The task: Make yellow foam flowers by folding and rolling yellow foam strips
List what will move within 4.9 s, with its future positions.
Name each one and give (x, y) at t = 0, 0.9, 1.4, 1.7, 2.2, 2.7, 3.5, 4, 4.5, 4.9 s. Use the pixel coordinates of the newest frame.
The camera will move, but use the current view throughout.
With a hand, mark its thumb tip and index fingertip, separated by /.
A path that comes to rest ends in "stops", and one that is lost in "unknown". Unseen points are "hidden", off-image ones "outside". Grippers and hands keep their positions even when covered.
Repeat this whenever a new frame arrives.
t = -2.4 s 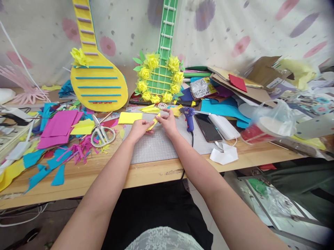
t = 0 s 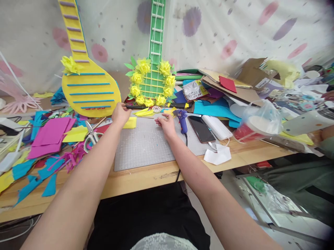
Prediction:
yellow foam rectangle: (129, 123) (126, 124) (126, 124) (117, 115) (147, 131) (144, 130) (145, 131) stops
right hand: (158, 117)/(162, 115) (156, 118)/(159, 117) (156, 119)/(159, 117) (155, 119)/(159, 116) (154, 132)/(147, 119) (157, 130)/(153, 122) (156, 128)/(155, 122) (156, 128)/(155, 123) (156, 128)/(156, 123) (156, 126)/(154, 126)

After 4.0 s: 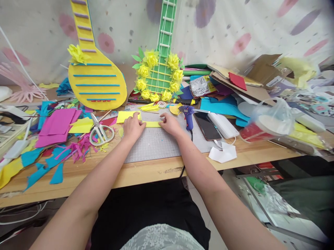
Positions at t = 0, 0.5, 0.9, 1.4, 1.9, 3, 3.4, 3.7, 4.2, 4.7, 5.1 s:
left hand: (144, 123)/(140, 114) (145, 123)/(145, 122) (149, 124)/(146, 123) (154, 125)/(146, 123) (151, 125)/(145, 123) (140, 127)/(145, 123) (146, 126)/(145, 119) (145, 127)/(145, 119) (147, 127)/(150, 120) (147, 127)/(150, 124) (148, 127)/(149, 126)
right hand: (161, 123)/(160, 118) (161, 123)/(161, 118) (161, 121)/(159, 121) (157, 123)/(159, 119) (154, 125)/(159, 121) (156, 127)/(151, 123) (158, 126)/(152, 120) (155, 126)/(150, 118) (155, 121)/(150, 120) (160, 123)/(153, 123) (161, 127)/(156, 128)

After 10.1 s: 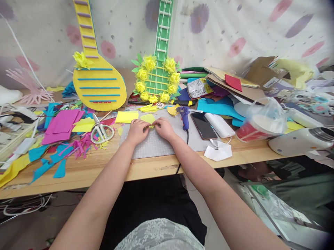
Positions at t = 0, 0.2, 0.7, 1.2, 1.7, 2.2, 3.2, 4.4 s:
left hand: (149, 128)/(151, 127) (148, 127)/(150, 121) (147, 125)/(147, 118) (148, 125)/(149, 124) (151, 126)/(150, 126) (152, 127)/(150, 126) (144, 126)/(148, 125) (146, 127)/(147, 126)

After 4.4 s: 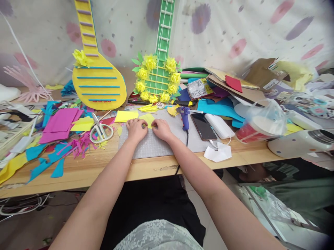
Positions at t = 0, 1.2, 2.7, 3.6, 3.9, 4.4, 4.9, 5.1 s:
left hand: (146, 126)/(147, 126) (142, 127)/(146, 119) (143, 127)/(145, 126) (144, 127)/(145, 127) (144, 127)/(145, 127) (147, 125)/(145, 126) stops
right hand: (154, 128)/(152, 126) (161, 126)/(153, 121) (151, 127)/(150, 127) (152, 125)/(153, 126) (152, 125)/(154, 127) (151, 125)/(154, 126) (154, 124)/(155, 124) (155, 124)/(155, 123)

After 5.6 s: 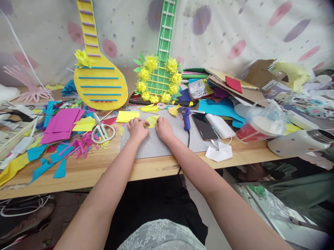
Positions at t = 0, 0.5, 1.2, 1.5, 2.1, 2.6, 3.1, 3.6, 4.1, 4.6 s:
left hand: (147, 126)/(149, 126) (146, 127)/(149, 126) (146, 124)/(151, 123) (143, 129)/(152, 121) (146, 130)/(153, 122) (149, 127)/(152, 124) (151, 125)/(152, 121) (150, 126)/(151, 121) (148, 125)/(150, 120) (145, 126)/(149, 118)

